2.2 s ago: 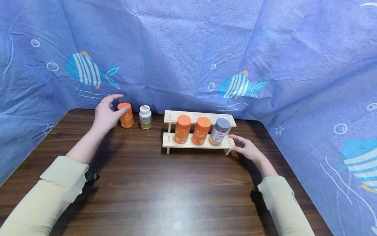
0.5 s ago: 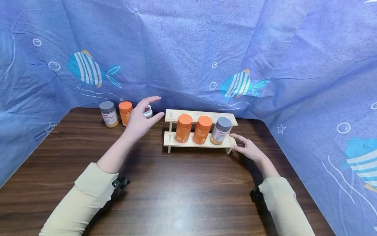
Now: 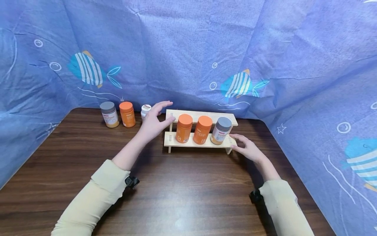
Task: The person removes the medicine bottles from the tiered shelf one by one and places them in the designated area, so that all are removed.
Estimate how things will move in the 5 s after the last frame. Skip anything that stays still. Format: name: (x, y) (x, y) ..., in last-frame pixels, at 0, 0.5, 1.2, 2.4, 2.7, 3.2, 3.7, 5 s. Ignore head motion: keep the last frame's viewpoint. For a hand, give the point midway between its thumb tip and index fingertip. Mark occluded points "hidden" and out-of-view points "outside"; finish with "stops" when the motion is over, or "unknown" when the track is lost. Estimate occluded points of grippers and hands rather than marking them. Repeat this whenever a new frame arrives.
orange medicine bottle: (184, 128) (184, 128) (184, 130) (180, 130) (174, 129) (162, 126) (152, 126) (146, 130)
left hand: (173, 110) (184, 116) (187, 122) (182, 121) (175, 120) (163, 118) (152, 118) (145, 121)

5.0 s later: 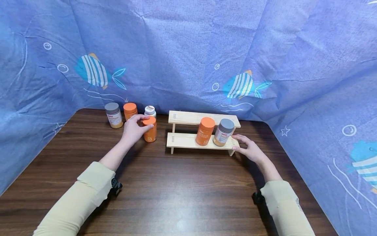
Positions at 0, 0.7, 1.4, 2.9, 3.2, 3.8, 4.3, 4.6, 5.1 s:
left hand: (149, 121) (148, 120) (155, 116) (197, 116) (203, 118) (213, 126) stops

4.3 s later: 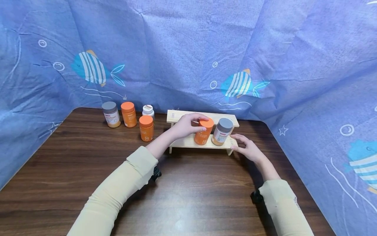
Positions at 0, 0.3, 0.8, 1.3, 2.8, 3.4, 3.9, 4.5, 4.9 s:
orange medicine bottle: (204, 131) (203, 131) (202, 130) (197, 130) (166, 130) (149, 129) (134, 127) (126, 126) (125, 126)
left hand: (208, 124) (208, 124) (206, 122) (201, 122) (166, 122) (147, 121) (132, 119) (122, 119) (123, 119)

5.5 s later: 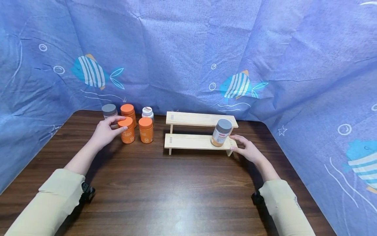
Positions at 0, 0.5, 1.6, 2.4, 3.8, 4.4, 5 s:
left hand: (124, 122) (123, 122) (130, 113) (150, 110) (201, 117) (215, 121) (224, 123)

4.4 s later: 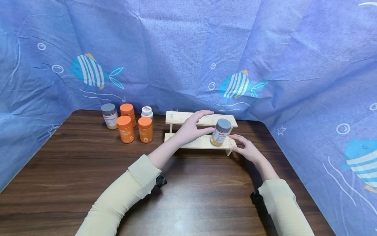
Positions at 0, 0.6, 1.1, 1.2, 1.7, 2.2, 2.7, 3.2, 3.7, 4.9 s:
gray-capped medicine bottle: (221, 132) (221, 132) (221, 133) (221, 133) (221, 133) (220, 133) (217, 132) (212, 131) (205, 130) (173, 128)
left hand: (214, 121) (223, 122) (226, 124) (226, 125) (227, 126) (226, 126) (223, 125) (218, 123) (210, 122) (175, 121)

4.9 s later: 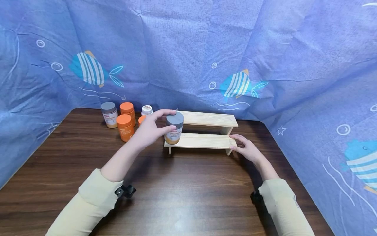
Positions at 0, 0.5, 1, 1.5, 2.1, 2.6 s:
gray-capped medicine bottle: (174, 128) (155, 125) (133, 124) (113, 125) (102, 124) (102, 126)
left hand: (176, 120) (155, 117) (131, 115) (109, 115) (97, 116) (98, 117)

